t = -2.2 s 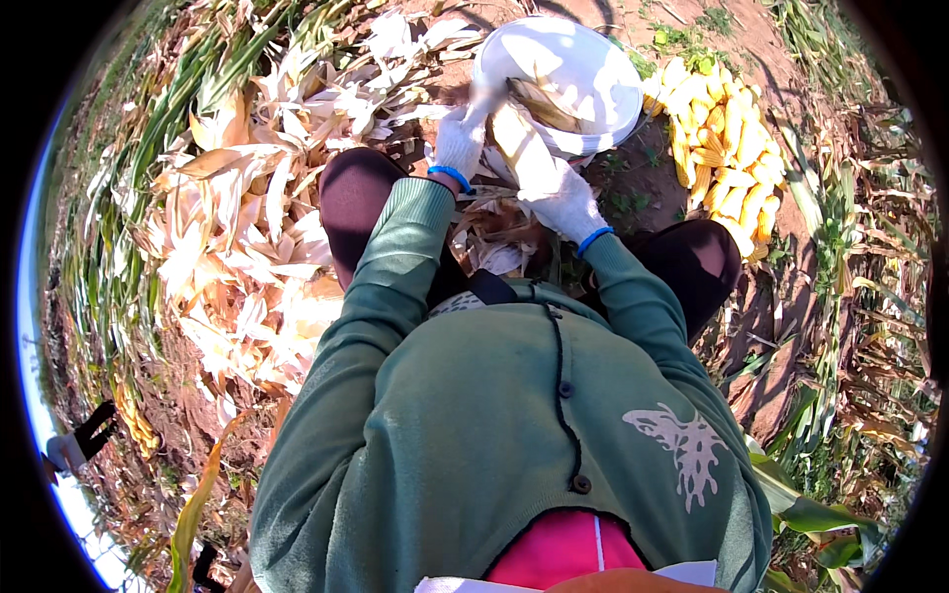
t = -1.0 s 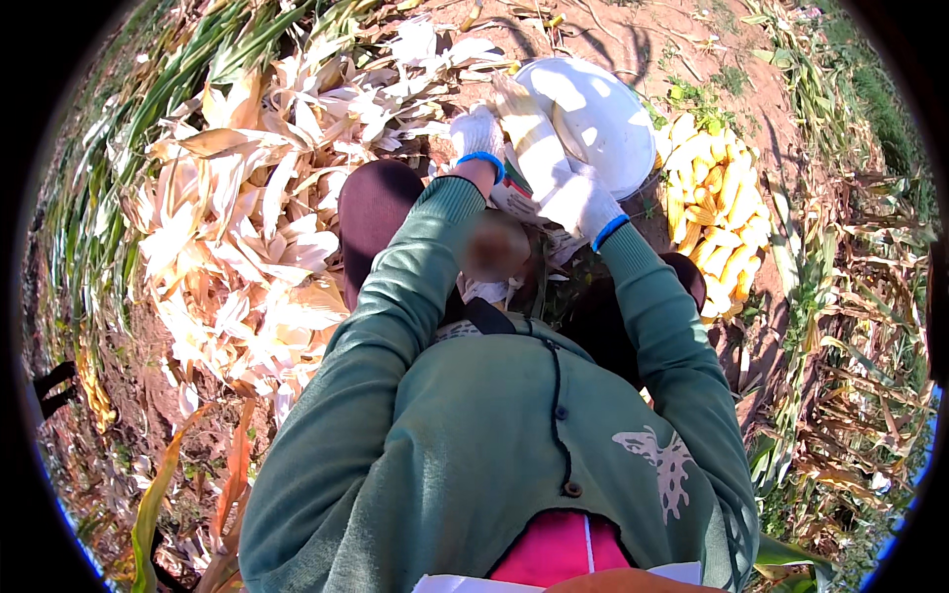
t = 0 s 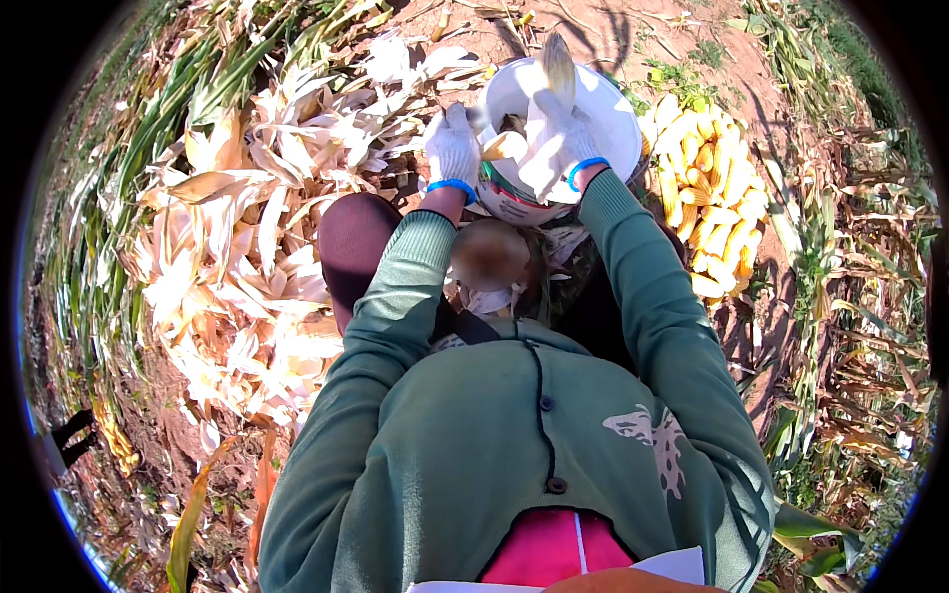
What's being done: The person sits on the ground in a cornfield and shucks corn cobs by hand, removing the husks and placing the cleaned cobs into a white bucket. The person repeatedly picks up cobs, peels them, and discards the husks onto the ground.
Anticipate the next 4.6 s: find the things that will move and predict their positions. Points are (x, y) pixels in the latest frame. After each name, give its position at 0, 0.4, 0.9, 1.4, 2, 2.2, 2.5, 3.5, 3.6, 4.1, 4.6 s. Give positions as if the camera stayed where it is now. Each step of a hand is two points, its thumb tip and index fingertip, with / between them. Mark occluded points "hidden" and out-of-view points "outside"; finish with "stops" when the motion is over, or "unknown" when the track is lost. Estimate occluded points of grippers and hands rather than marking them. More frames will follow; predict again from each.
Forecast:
ear of corn: (555, 104) (572, 101) (538, 86) (537, 87) (525, 77) (524, 86) (537, 110) (548, 115) (558, 116) (576, 97) (636, 122)
left hand: (455, 104)/(476, 117) (528, 166)/(496, 140) (536, 168)/(534, 165) (520, 163)/(513, 158) (508, 138)/(510, 131) (514, 146)/(510, 135) (528, 157)/(520, 143) (545, 152)/(510, 123) (539, 153)/(513, 124) (543, 185)/(531, 171) (517, 162)/(515, 158)
right hand: (531, 116)/(540, 105) (589, 78)/(565, 83) (572, 75)/(538, 74) (563, 80)/(542, 86) (527, 116)/(525, 126) (573, 79)/(584, 80) (581, 92)/(604, 77) (559, 92)/(541, 92) (566, 91)/(542, 92) (555, 91)/(557, 93) (611, 121)/(631, 108)

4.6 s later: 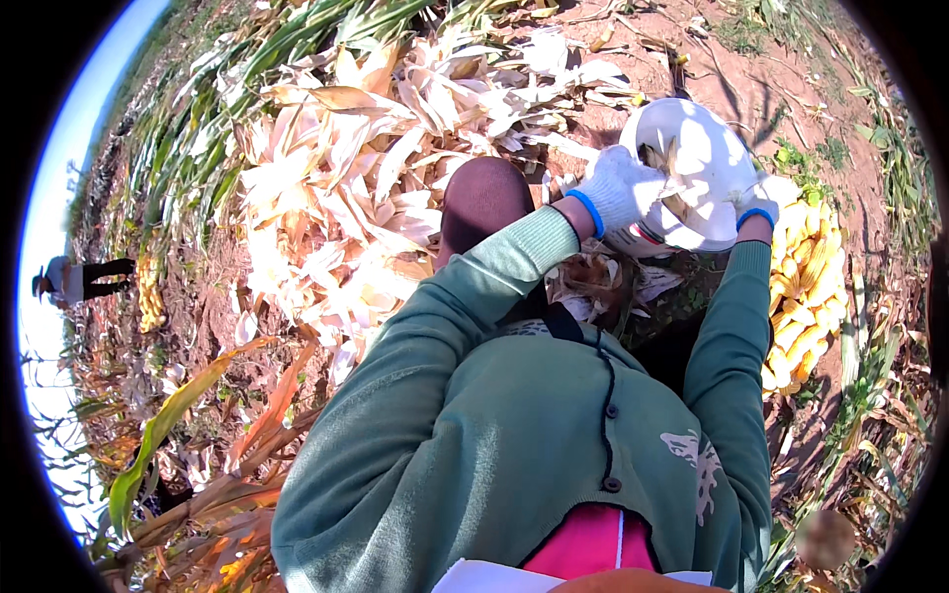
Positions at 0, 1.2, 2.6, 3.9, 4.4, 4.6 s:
ear of corn: (759, 196) (731, 212) (678, 178) (682, 177) (698, 175) (682, 163)
left hand: (654, 189)/(652, 186) (246, 181)/(223, 169) (653, 125)/(650, 133) (654, 137)/(656, 129) (662, 131)/(673, 143) (655, 113)/(664, 132)
right hand: (738, 186)/(758, 181) (726, 213)/(719, 212) (674, 218)/(703, 188) (681, 210)/(716, 186) (685, 190)/(697, 178) (689, 186)/(680, 161)

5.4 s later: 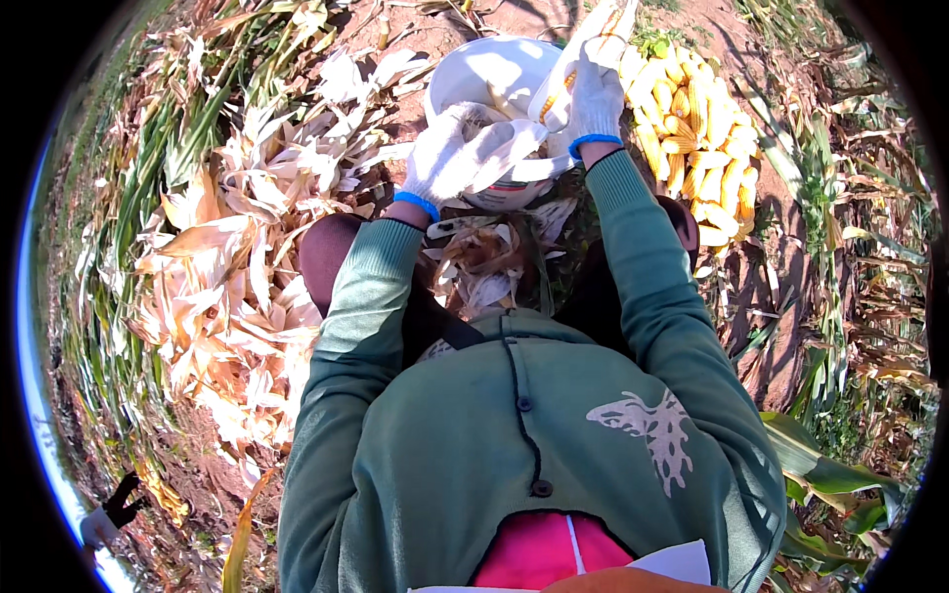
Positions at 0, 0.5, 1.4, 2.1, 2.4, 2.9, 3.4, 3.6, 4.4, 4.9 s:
ear of corn: (581, 67) (545, 84) (549, 84) (486, 124) (485, 129) (531, 90) (520, 105) (597, 78) (579, 65) (592, 78)
bunch of pale corn husks: hidden hidden hidden hidden hidden (497, 118) (490, 152) (507, 149) (508, 142) (523, 139)
left hand: (500, 136)/(486, 114) (532, 171)/(523, 164) (443, 104)/(456, 115) (425, 77)/(435, 79) (427, 84)/(441, 96) (423, 85)/(437, 98) (408, 79)/(432, 88) (452, 104)/(459, 114) (512, 118)/(513, 99) (525, 134)/(519, 116)
right hand: (579, 55)/(575, 69) (537, 63)/(539, 71) (553, 74)/(536, 76) (492, 145)/(489, 113) (493, 145)/(487, 133) (534, 89)/(506, 94) (518, 93)/(514, 98) (593, 67)/(583, 77) (571, 55)/(579, 69) (607, 65)/(585, 76)

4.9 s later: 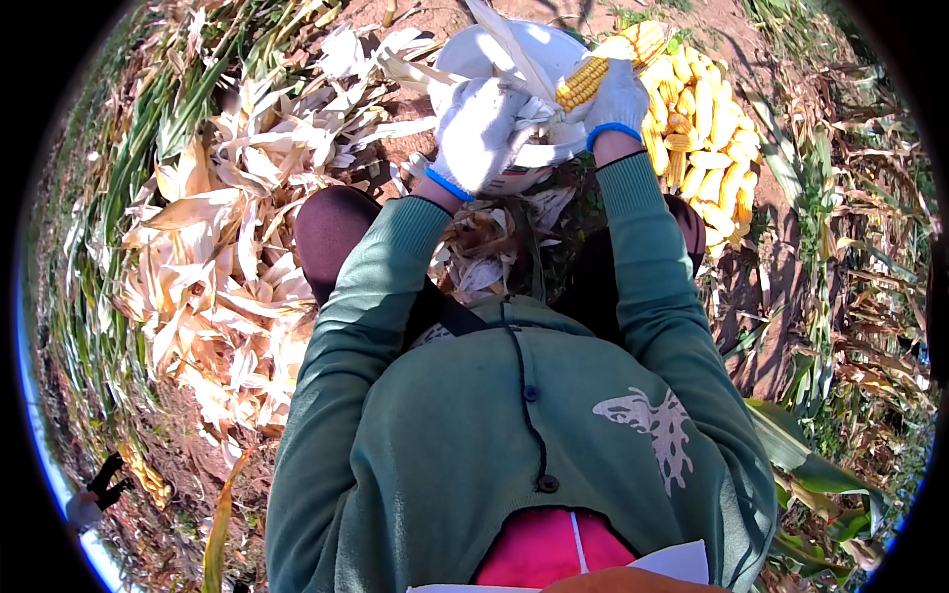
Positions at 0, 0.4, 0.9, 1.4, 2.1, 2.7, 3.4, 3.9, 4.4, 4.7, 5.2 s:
ear of corn: (605, 67) (595, 69) (583, 69) (546, 65) (560, 59) (555, 59) (567, 51) (603, 76) (586, 71) (570, 63) (622, 80)
bunch of pale corn husks: (531, 122) (535, 129) (528, 131) (517, 150) (533, 132) (518, 120) (534, 143) (487, 131) (524, 135) (531, 144) (121, 174)
left hand: (533, 117)/(529, 98) (545, 128)/(534, 108) (526, 119)/(546, 125) (542, 159)/(540, 152) (552, 142)/(558, 101) (527, 126)/(518, 111) (555, 134)/(555, 143) (521, 119)/(526, 114) (528, 139)/(533, 135) (538, 143)/(539, 119) (174, 187)/(135, 153)
right hand: (621, 56)/(596, 64) (605, 54)/(586, 59) (581, 54)/(564, 54) (527, 78)/(558, 68) (581, 44)/(556, 63) (573, 47)/(556, 56) (554, 49)/(556, 62) (623, 61)/(604, 58) (591, 51)/(566, 53) (561, 60)/(571, 70) (621, 74)/(600, 76)

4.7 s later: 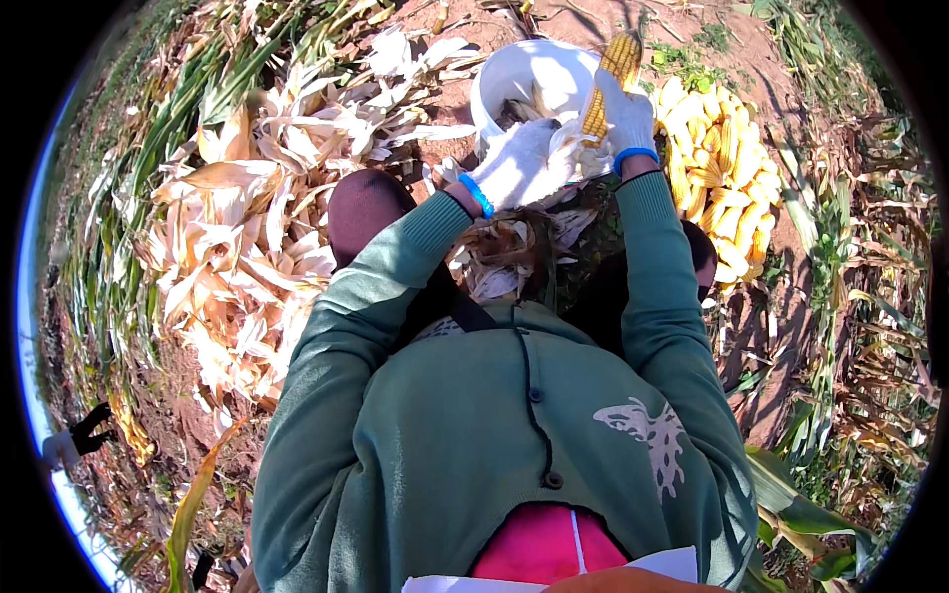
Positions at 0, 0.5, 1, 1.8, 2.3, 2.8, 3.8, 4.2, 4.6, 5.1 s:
ear of corn: (609, 89) (656, 113) (625, 138) (568, 128) (565, 123) (557, 128) (529, 133) (531, 144) (542, 128) (554, 134)
bunch of pale corn husks: (564, 157) (174, 115) hidden hidden hidden hidden hidden hidden hidden hidden
left hand: (570, 157)/(574, 136) (222, 141)/(192, 99) (191, 235)/(176, 212) (252, 66)/(238, 27) (400, 51)/(386, 20) (403, 57)/(415, 64) (496, 101)/(508, 116) (488, 77)/(517, 78) (507, 101)/(518, 98) (512, 98)/(524, 100)
right hand: (601, 86)/(609, 98) (656, 106)/(636, 106) (632, 103)/(613, 109) (567, 127)/(556, 119) (567, 123)/(553, 122) (557, 119)/(535, 126) (539, 146)/(523, 153) (545, 150)/(518, 160) (550, 144)/(533, 142) (563, 127)/(536, 127)

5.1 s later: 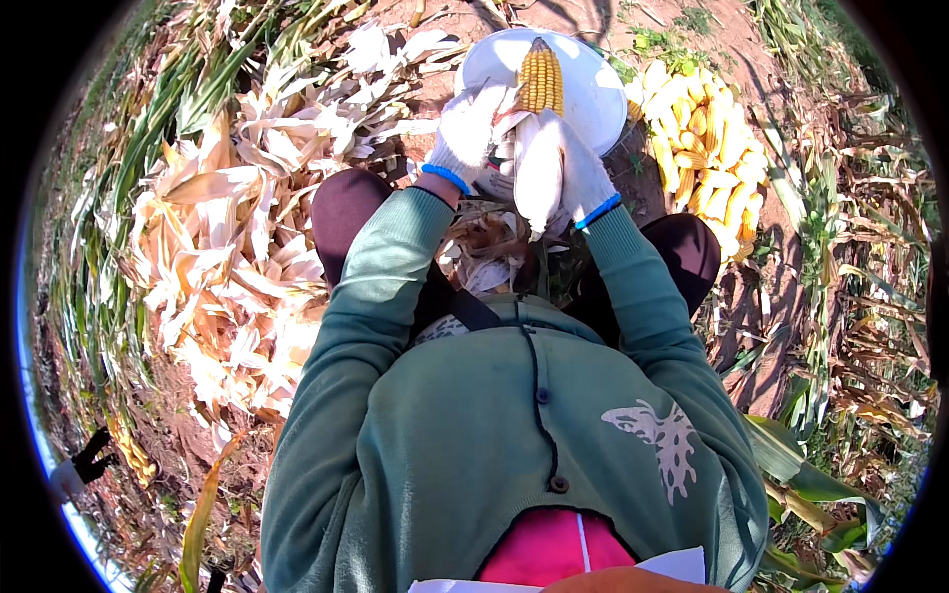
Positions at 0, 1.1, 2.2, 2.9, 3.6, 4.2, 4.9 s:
ear of corn: (540, 122) (613, 117) (605, 115) (586, 105) (602, 106) (589, 103) (573, 110)
left hand: (495, 87)/(507, 88) (563, 184)/(554, 124) (521, 147)/(553, 155) (557, 166)/(557, 159) (558, 172)/(559, 160) (547, 157)/(555, 154) (539, 164)/(559, 156)
right hand: (549, 113)/(520, 115) (611, 87)/(613, 91) (604, 95)/(590, 97) (578, 98)/(571, 95) (595, 89)/(592, 91) (597, 87)/(576, 83) (581, 93)/(554, 92)

